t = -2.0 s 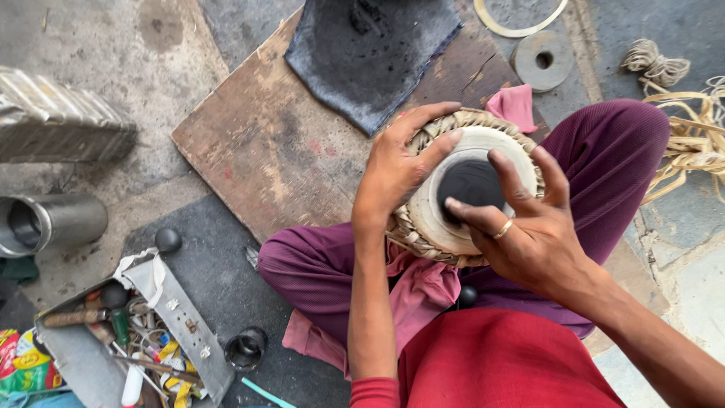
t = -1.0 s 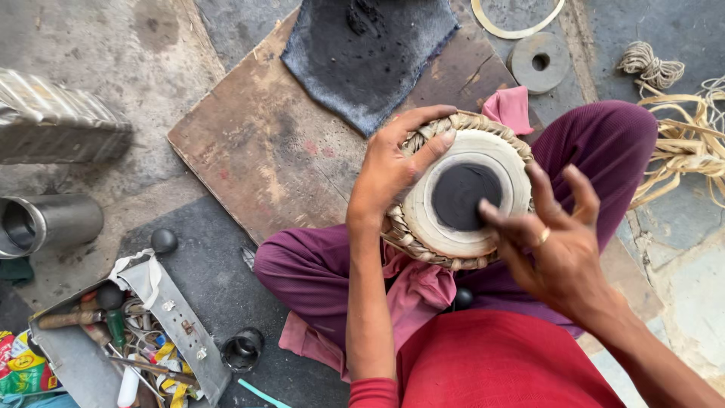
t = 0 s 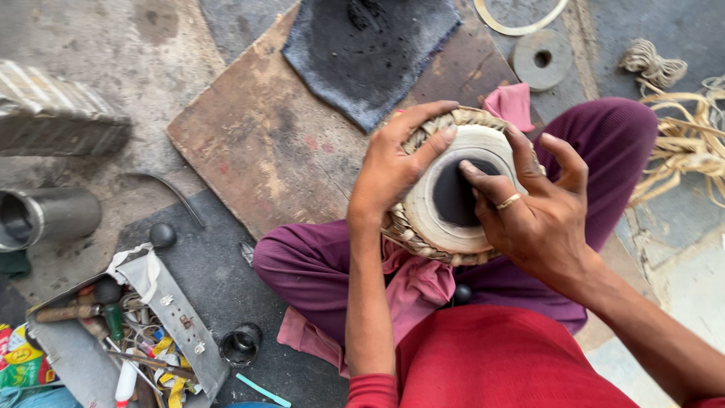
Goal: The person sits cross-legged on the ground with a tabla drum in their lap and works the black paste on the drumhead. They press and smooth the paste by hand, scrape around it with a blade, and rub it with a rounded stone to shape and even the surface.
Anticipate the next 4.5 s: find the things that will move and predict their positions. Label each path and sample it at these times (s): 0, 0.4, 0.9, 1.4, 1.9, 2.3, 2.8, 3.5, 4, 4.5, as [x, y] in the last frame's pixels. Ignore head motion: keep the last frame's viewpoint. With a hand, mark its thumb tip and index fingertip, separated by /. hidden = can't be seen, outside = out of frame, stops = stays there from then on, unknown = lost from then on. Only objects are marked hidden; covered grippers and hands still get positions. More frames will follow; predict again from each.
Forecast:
curved metal scraper blade: [172, 189] [172, 189] [172, 189] [172, 189] [172, 189] [172, 189] [172, 189] [172, 189] [156, 181] [327, 221]
left hand: [451, 134]/[451, 105] [454, 136]/[454, 104] [455, 135]/[455, 106] [450, 140]/[452, 112] [448, 137]/[449, 108] [440, 131]/[441, 104] [433, 126]/[435, 107] [207, 185]/[168, 199] [194, 187]/[184, 192] [407, 265]/[389, 245]
right hand: [484, 199]/[474, 185] [475, 223]/[460, 209] [478, 233]/[472, 214] [494, 207]/[489, 189] [499, 206]/[495, 186] [518, 262]/[583, 219] [473, 303]/[480, 257] [495, 266]/[496, 212] [501, 275]/[514, 217] [524, 267]/[539, 203]

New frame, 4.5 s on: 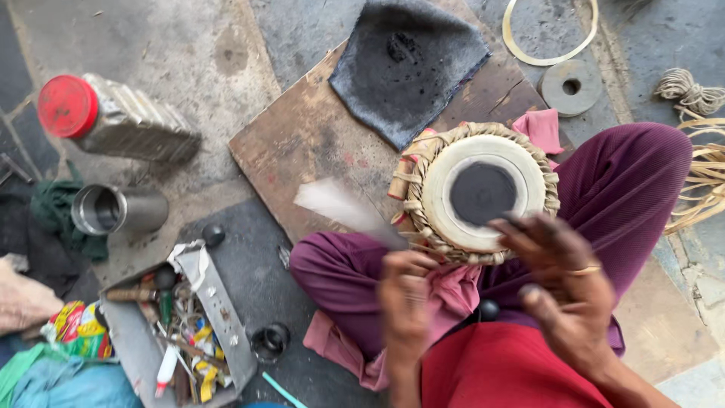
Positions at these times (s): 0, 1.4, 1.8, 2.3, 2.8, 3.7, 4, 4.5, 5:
curved metal scraper blade: [353, 213] [610, 300] [609, 301] [624, 274] outside [349, 271] [375, 256] [396, 217] [488, 202]
left hand: [431, 279]/[416, 259] [516, 312]/[505, 296] [517, 315]/[510, 297] [501, 283]/[492, 271] [489, 282]/[491, 275] [361, 305]/[354, 317] [380, 290]/[372, 300] [380, 272]/[375, 266] [438, 226]/[441, 207]
right hand: [553, 288]/[569, 224] [579, 304]/[581, 253] [568, 322]/[532, 230] [580, 269]/[598, 219] [547, 279]/[527, 252] outside [417, 18]/[384, 18] [510, 15]/[495, 9] [567, 204]/[566, 182]

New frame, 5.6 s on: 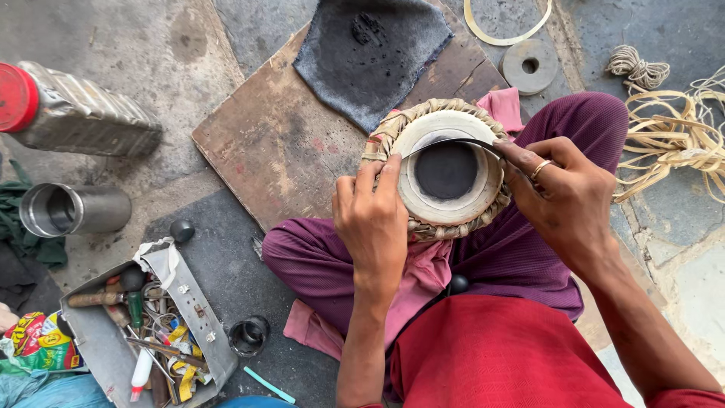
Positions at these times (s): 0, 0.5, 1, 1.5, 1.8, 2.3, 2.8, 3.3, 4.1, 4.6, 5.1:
curved metal scraper blade: [449, 141] [458, 195] [458, 192] [442, 157] [457, 203] [456, 176] [473, 143] [477, 136] [487, 190] [362, 182] [303, 258]
left hand: [390, 182]/[395, 156] [394, 237]/[403, 209] [397, 246]/[407, 215] [395, 226]/[404, 187] [399, 265]/[413, 227] [409, 242]/[415, 208] [458, 238]/[451, 216] [469, 237]/[458, 219] [488, 267]/[479, 249] [386, 258]/[380, 244] [331, 277]/[321, 273]
right hand: [506, 168]/[500, 143] [517, 205]/[504, 184] [515, 198]/[493, 184] [507, 172]/[487, 159] [513, 195]/[491, 185] [510, 175]/[490, 164] [504, 199]/[492, 179] [481, 216]/[465, 207] [528, 131]/[519, 127] [451, 19]/[434, 13] outside

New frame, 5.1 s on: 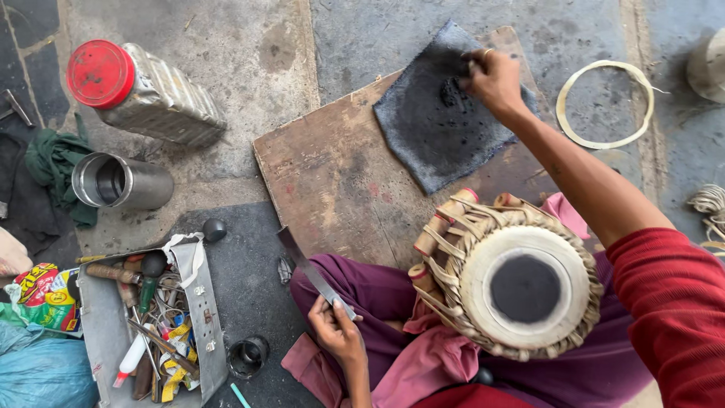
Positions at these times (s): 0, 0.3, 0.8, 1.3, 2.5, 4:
curved metal scraper blade: [314, 275] [313, 282] [318, 271] [344, 226] [430, 149] [438, 145]
blue-grey cloth with black paste: [449, 109] [447, 111] [448, 119] [462, 142] stops
left hand: [336, 302]/[327, 295] [338, 309]/[329, 302] [339, 299]/[330, 291] [356, 275]/[351, 266] [421, 222]/[417, 213] [428, 221]/[424, 212]
right hand: [468, 43]/[462, 46] [475, 44]/[489, 34] [469, 128]/[462, 121] [608, 192]/[611, 174] [499, 292]/[510, 242] [479, 314]/[485, 264]

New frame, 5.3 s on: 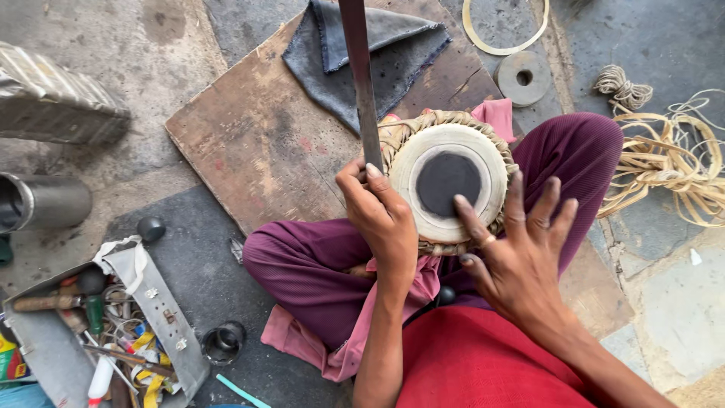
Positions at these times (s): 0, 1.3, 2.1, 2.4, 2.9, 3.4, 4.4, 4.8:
curved metal scraper blade: [362, 85] [362, 87] [367, 94] [370, 96] [370, 100] [366, 103] [367, 100] [360, 94]
right hand: [458, 236]/[455, 191] [455, 244]/[449, 201] [528, 239]/[464, 217] [527, 219]/[459, 220] [527, 222]/[465, 207] [502, 224]/[435, 200] [514, 233]/[458, 205] [474, 218]/[446, 175]

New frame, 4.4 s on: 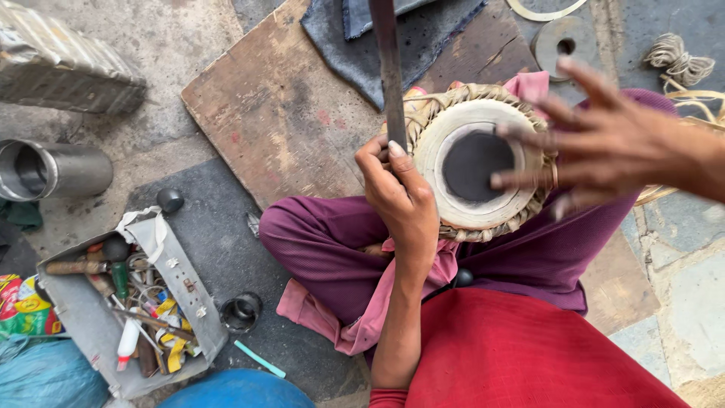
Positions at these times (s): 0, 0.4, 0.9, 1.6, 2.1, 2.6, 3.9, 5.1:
curved metal scraper blade: [390, 70] [382, 64] [367, 50] [330, 118] [330, 113] [334, 107] [316, 111] [391, 114]
left hand: [395, 148]/[390, 141] [389, 149]/[385, 142] [380, 148]/[376, 141] [323, 148]/[319, 147] [331, 151]/[322, 141] [334, 150]/[325, 141] [333, 140]/[330, 141] [402, 161]/[380, 147]
right hand: [539, 218]/[481, 187] [497, 200]/[470, 154] [477, 221]/[476, 168] [469, 212]/[466, 158] [473, 214]/[471, 163] [475, 203]/[471, 161] [476, 209]/[463, 165] [559, 198]/[492, 211]

